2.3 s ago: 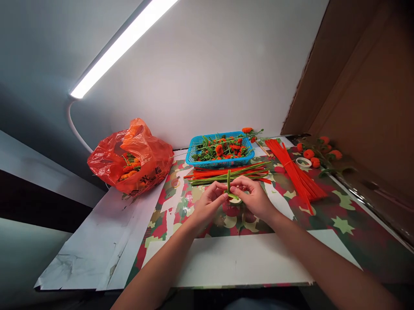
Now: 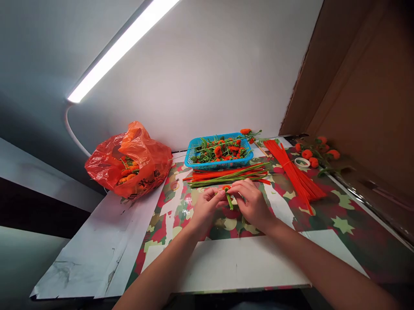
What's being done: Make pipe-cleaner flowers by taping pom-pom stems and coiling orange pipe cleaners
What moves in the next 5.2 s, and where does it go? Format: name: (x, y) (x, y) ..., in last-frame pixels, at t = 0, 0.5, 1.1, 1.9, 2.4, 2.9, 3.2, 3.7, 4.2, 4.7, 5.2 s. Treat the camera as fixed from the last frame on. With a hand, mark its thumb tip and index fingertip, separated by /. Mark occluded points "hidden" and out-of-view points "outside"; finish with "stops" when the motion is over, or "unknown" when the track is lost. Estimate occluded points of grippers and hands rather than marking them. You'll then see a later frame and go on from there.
left hand: (227, 191)/(224, 196) (227, 197)/(223, 201) (225, 191)/(220, 198) (225, 191)/(221, 196) (223, 194)/(221, 198) (224, 189)/(221, 194) (227, 193)/(221, 191) (226, 195)/(226, 189) (225, 196)/(230, 193) stops
right hand: (237, 192)/(228, 196) (230, 191)/(239, 190) (230, 192)/(226, 196) (230, 193)/(228, 192) (227, 189)/(228, 194) (233, 185)/(232, 184) (232, 190)/(229, 195) (230, 195)/(223, 184) (233, 194)/(225, 197) (234, 192)/(230, 194) (232, 192)/(228, 195)

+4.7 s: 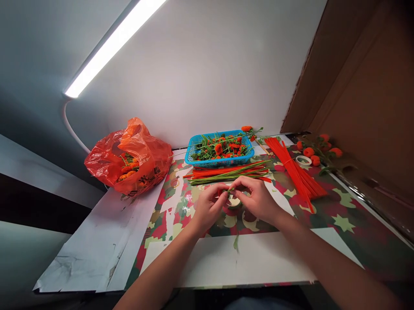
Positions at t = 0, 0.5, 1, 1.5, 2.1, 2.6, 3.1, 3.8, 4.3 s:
orange pom-pom flower with green stem: (228, 193) (225, 193) (225, 191) (227, 190) (229, 193) (227, 192) (229, 194) (229, 195) (228, 202)
left hand: (228, 192)/(232, 190) (229, 195)/(232, 192) (224, 193)/(225, 190) (230, 194)/(228, 195) (226, 198)/(228, 201) (229, 197)/(228, 200) (232, 200)/(232, 193) (231, 197)/(230, 202) (232, 201)/(232, 205)
right hand: (234, 190)/(230, 192) (232, 189)/(228, 193) (229, 190)/(230, 194) (230, 192)/(237, 187) (236, 182)/(235, 183) (234, 193)/(231, 198) (232, 192)/(234, 197) (233, 195)/(230, 197) (232, 194)/(233, 198)

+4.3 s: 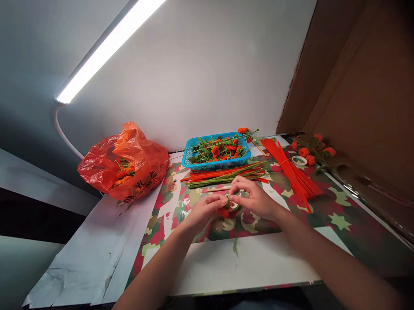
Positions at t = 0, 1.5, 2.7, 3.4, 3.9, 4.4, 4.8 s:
orange pom-pom flower with green stem: (226, 205) (230, 208) (225, 196) (225, 195) (210, 185) (214, 186) (224, 198)
left hand: (230, 204)/(230, 207) (230, 207)/(229, 211) (225, 197)/(229, 189) (225, 199)/(226, 194) (212, 184)/(211, 183) (216, 187)/(214, 185) (224, 198)/(226, 195)
right hand: (230, 196)/(231, 200) (232, 201)/(234, 205) (229, 194)/(229, 196) (229, 192)/(228, 197) (238, 213)/(232, 218) (229, 214)/(230, 216) (229, 197)/(229, 202)

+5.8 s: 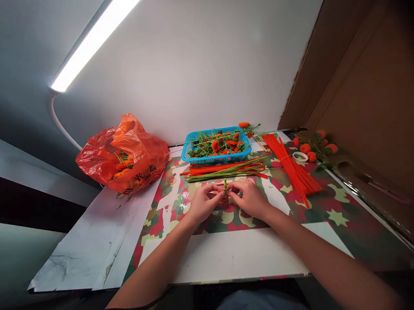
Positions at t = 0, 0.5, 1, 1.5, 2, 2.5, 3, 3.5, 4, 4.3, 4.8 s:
left hand: (227, 192)/(224, 194) (228, 192)/(223, 195) (227, 195)/(221, 197) (228, 192)/(222, 192) (228, 193)/(225, 194) (226, 192)/(225, 194) (228, 192)/(225, 194) (230, 194)/(228, 185) (227, 193)/(226, 189) stops

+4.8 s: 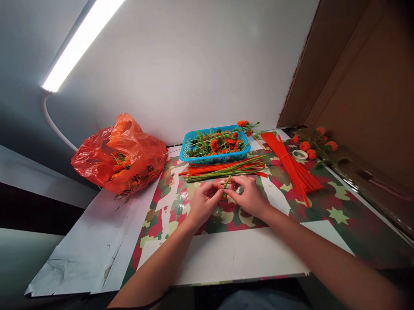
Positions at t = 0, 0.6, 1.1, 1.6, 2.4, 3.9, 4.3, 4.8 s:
orange pom-pom flower with green stem: (224, 188) (226, 185) (225, 189) (224, 184) (224, 187) (224, 191) (220, 199) (223, 190)
left hand: (225, 189)/(224, 192) (228, 192)/(222, 185) (221, 185)/(224, 186) (225, 189)/(225, 183) (222, 185)/(226, 189) (226, 195)/(222, 198) (222, 193)/(222, 200) (222, 191)/(222, 194)

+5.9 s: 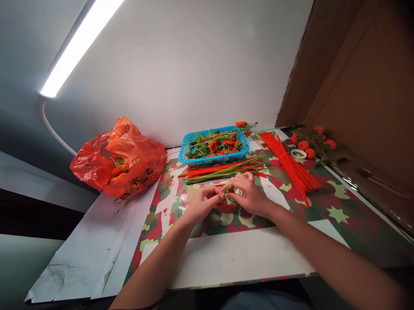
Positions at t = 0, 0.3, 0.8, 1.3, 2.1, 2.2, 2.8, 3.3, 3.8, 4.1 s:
orange pom-pom flower with green stem: (224, 193) (222, 194) (224, 192) (224, 196) (225, 201) (225, 193) (225, 204) (226, 190) (224, 205) (226, 191)

